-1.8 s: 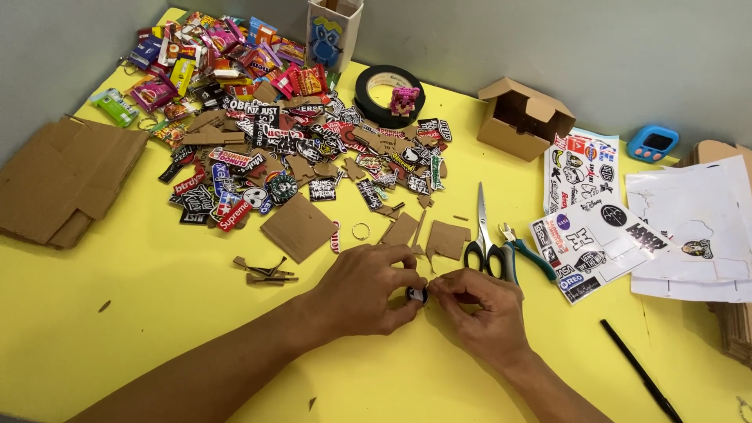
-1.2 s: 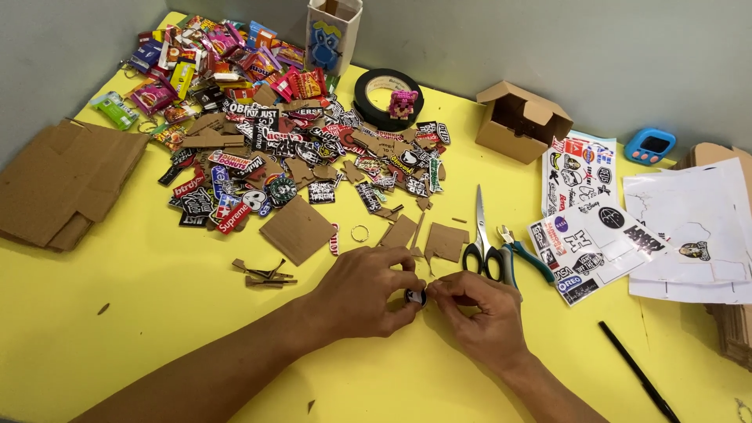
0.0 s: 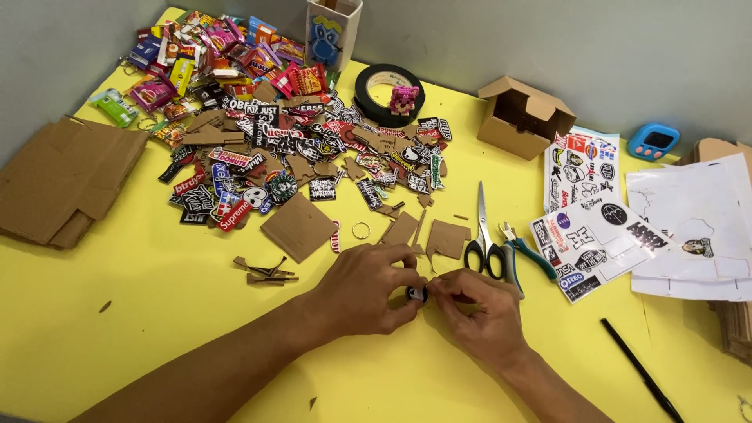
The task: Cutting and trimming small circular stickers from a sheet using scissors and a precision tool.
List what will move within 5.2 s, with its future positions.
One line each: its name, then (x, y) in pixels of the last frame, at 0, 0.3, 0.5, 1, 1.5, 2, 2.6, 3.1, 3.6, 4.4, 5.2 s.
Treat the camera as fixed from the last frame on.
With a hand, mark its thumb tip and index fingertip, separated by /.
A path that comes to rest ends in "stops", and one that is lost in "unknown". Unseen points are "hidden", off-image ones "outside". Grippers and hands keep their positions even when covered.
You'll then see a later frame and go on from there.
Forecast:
small round black-and-white sticker: (417, 294) (417, 293) (416, 293) (416, 293) (416, 292) (417, 290) (419, 264) (424, 270) stops
left hand: (418, 297)/(426, 284) (418, 296)/(423, 285) (417, 296)/(424, 285) (418, 298)/(424, 284) (418, 295)/(423, 284) (419, 298)/(423, 282) (422, 268)/(423, 259) (428, 275)/(413, 277) (427, 276)/(418, 278) (428, 274)/(422, 279) (425, 268)/(420, 270)
right hand: (436, 286)/(439, 293) (437, 288)/(440, 291) (435, 288)/(438, 292) (437, 287)/(438, 291) (435, 288)/(438, 290) (438, 284)/(442, 283) (449, 285)/(460, 296) (443, 288)/(450, 299) (442, 288)/(448, 297) (440, 286)/(455, 308) (443, 284)/(449, 292)

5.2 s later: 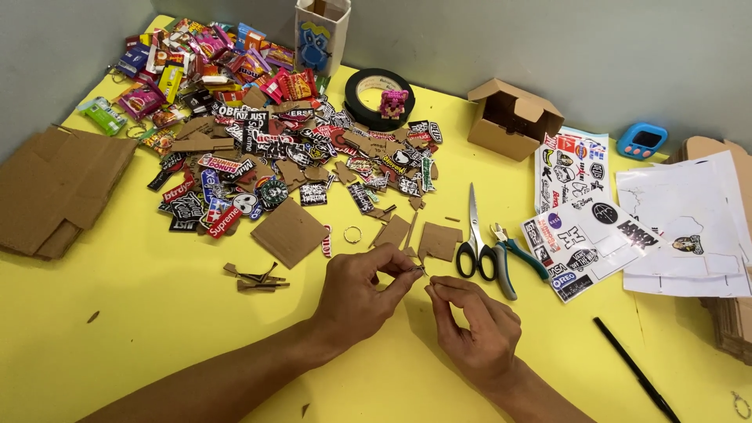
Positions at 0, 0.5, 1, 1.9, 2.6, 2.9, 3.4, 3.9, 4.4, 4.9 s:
right hand: (434, 287)/(440, 294) (435, 289)/(444, 296) (432, 290)/(443, 298) (433, 284)/(442, 289) (432, 287)/(439, 294) (434, 288)/(439, 291) (425, 291)/(432, 294) (424, 288)/(432, 291) (450, 279)/(455, 279) (430, 283)/(435, 287)

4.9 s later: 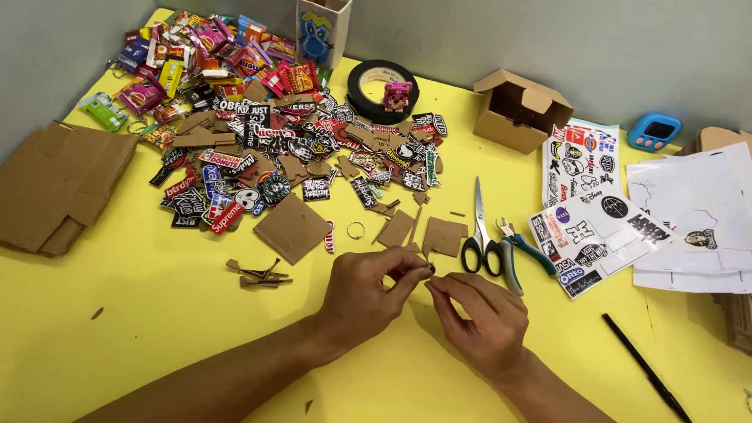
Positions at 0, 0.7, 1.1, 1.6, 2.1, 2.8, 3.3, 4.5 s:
small round black-and-white sticker: (428, 269) (425, 270) (429, 279) (430, 280) (430, 274) (434, 276) (439, 278) (440, 280)
left hand: (427, 271)/(421, 273) (426, 266)/(425, 269) (425, 277)/(429, 275) (426, 275)/(430, 272) (424, 272)/(423, 274) (424, 276)/(425, 281) (426, 279)/(428, 286) (431, 280)/(431, 289)
right hand: (433, 280)/(439, 284) (438, 278)/(443, 288) (451, 271)/(455, 273) (442, 274)/(444, 277) (440, 275)/(451, 278) (442, 278)/(445, 283) (444, 283)/(444, 288) (447, 283)/(448, 291)

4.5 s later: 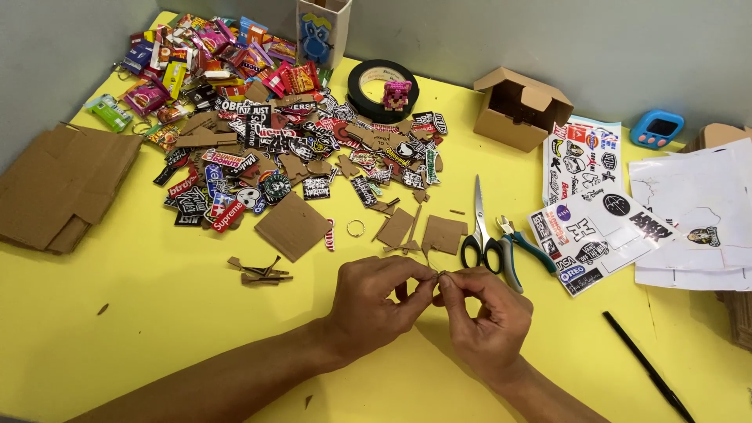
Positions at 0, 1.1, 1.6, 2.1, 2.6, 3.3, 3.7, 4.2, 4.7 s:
small round black-and-white sticker: (438, 275) (439, 275) (439, 274) (437, 276) (420, 254) (426, 263) (426, 265) (434, 270) (436, 273)
left hand: (429, 276)/(428, 284) (428, 277)/(427, 286) (428, 276)/(427, 284) (428, 277)/(425, 284) (417, 251)/(419, 254) (421, 259)/(423, 266) (423, 260)/(424, 267) (426, 271)/(426, 279) (427, 273)/(429, 284)

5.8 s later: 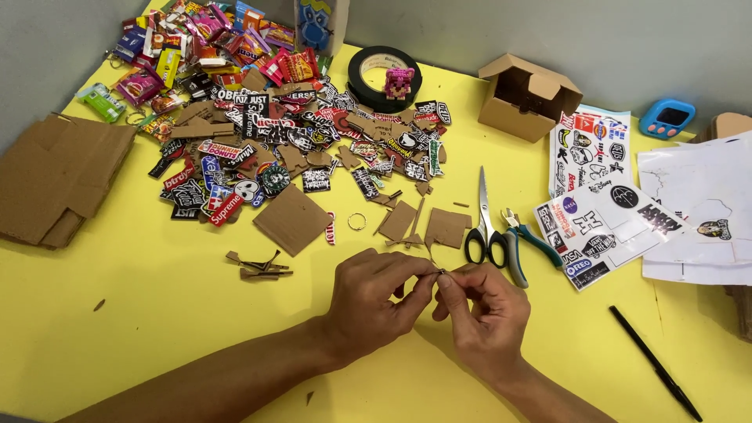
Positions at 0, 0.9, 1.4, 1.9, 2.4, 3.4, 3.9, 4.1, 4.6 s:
small round black-and-white sticker: (439, 273) (429, 257) (431, 261) (438, 265) (439, 270) (437, 271) (408, 235) (397, 226) (408, 231)
left hand: (430, 271)/(429, 279) (426, 252)/(430, 257) (427, 257)/(428, 263) (426, 265)/(425, 274) (425, 269)/(426, 281) (429, 268)/(426, 275) (405, 233)/(406, 238) (392, 223)/(395, 230) (405, 229)/(405, 230)
right hand: (442, 280)/(449, 295) (447, 273)/(453, 287) (448, 272)/(453, 287) (446, 277)/(446, 288) (442, 282)/(446, 293) (441, 281)/(445, 293) (452, 260)/(453, 267) (439, 261)/(439, 259) (447, 165)/(443, 158)

